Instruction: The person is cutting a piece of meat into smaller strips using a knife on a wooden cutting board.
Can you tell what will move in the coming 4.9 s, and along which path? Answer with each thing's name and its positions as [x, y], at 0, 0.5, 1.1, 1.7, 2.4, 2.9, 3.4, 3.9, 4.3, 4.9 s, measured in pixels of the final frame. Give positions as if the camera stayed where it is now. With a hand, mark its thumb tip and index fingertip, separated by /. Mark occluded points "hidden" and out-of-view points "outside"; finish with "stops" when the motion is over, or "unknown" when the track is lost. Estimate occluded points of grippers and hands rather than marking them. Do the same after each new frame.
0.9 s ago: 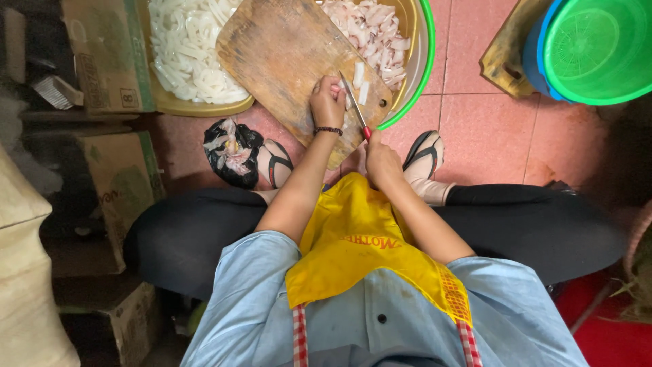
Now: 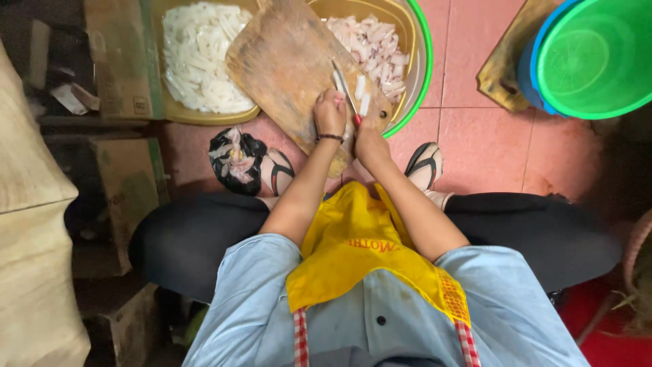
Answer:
red-handled knife: [350, 100] [355, 124] [360, 139] [363, 122] [355, 125] [353, 123] [353, 119] [352, 115] [356, 122] [355, 123]
pale piece of meat: [338, 86] [337, 99] [342, 111] [338, 106] [341, 108] [341, 108] [342, 104] [344, 104] [345, 106] [344, 109]
left hand: [339, 99]/[339, 94] [338, 99]/[336, 93] [339, 98]/[336, 94] [341, 104]/[339, 98] [341, 107]/[337, 99] [340, 107]/[338, 101] [341, 107]/[339, 101] [341, 106]/[339, 100] [343, 105]/[340, 99] [343, 114]/[338, 102]
right hand: [362, 127]/[366, 123] [364, 156]/[373, 151] [371, 172]/[377, 166] [379, 144]/[385, 141] [365, 157]/[375, 154] [361, 154]/[369, 149] [359, 155]/[367, 150] [353, 153]/[365, 147] [358, 159]/[369, 157] [360, 158]/[372, 152]

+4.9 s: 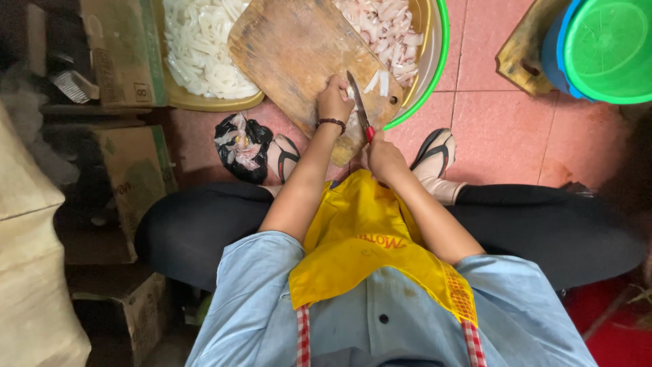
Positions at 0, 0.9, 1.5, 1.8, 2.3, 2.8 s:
red-handled knife: [362, 109] [363, 110] [361, 109] [356, 100] stops
left hand: [349, 99]/[344, 86] [353, 97]/[345, 83] [350, 86]/[346, 77] [345, 84]/[339, 76] stops
right hand: [366, 147]/[379, 140] [368, 146]/[381, 137] [366, 144]/[377, 136] [363, 136]/[371, 128] [365, 133]/[371, 129] [364, 128]/[369, 126]

